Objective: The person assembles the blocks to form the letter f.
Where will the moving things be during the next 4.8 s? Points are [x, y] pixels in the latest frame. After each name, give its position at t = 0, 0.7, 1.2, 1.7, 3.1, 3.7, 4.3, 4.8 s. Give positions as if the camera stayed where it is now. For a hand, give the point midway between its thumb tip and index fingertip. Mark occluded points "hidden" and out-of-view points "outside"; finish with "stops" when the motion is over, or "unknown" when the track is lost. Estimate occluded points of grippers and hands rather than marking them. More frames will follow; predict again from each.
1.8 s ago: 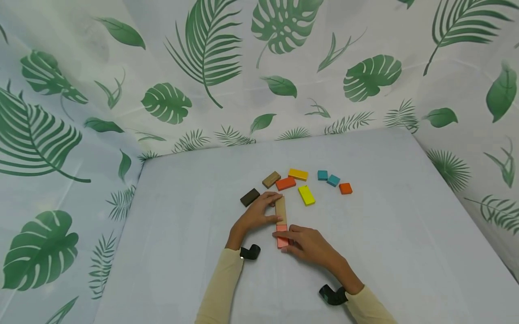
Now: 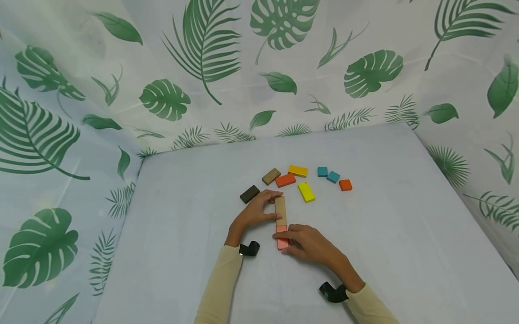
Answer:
dark brown block: [250, 193] [250, 193] [250, 193] [250, 193] [258, 195] [273, 186] [278, 187] [278, 188]
left hand: [291, 205] [291, 205] [291, 205] [291, 206] [269, 193] [289, 191] [291, 182] [289, 183]

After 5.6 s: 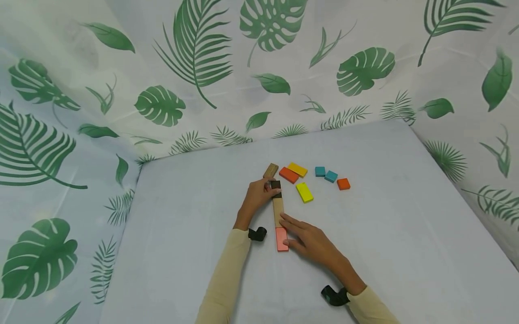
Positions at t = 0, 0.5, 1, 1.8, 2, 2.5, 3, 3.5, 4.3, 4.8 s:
tan brown wooden block: [270, 171] [270, 171] [270, 171] [270, 171] [270, 171] [270, 169] [264, 172] [262, 185] stops
left hand: [287, 185] [284, 188] [284, 188] [283, 186] [280, 179] [284, 175] [271, 173] [271, 185] [275, 186] [277, 186]

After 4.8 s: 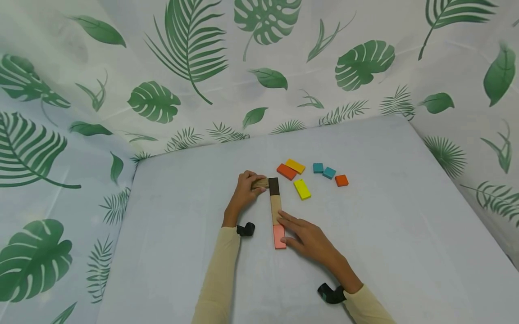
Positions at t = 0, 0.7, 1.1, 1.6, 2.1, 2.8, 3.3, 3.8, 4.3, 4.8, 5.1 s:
bright lemon yellow block: [302, 189] [302, 189] [302, 189] [302, 189] [302, 189] [302, 189] [302, 189] [301, 188] [288, 184] [288, 179] [287, 179]
left hand: [274, 183] [277, 183] [277, 183] [277, 183] [276, 183] [277, 182] [275, 183] [287, 205] [287, 206] unknown

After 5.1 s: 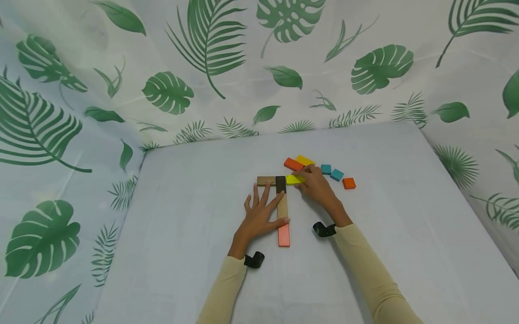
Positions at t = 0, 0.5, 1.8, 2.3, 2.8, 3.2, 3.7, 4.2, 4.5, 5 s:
red-orange rectangular block: [294, 165] [294, 165] [294, 165] [294, 165] [294, 165] [294, 165] [294, 165] [292, 163] [309, 155] [296, 144]
right hand: [302, 180] [302, 180] [304, 179] [305, 179] [305, 179] [305, 179] [308, 173] [303, 164] [318, 158] [305, 141]

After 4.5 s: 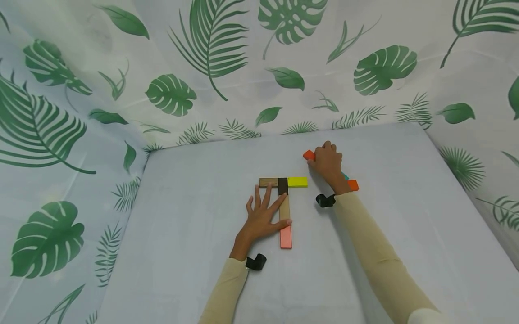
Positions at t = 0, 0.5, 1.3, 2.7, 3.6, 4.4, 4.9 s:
red-orange rectangular block: [311, 157] [298, 146] [283, 164] [282, 169] stops
right hand: [320, 159] [307, 143] [291, 159] [291, 166] stops

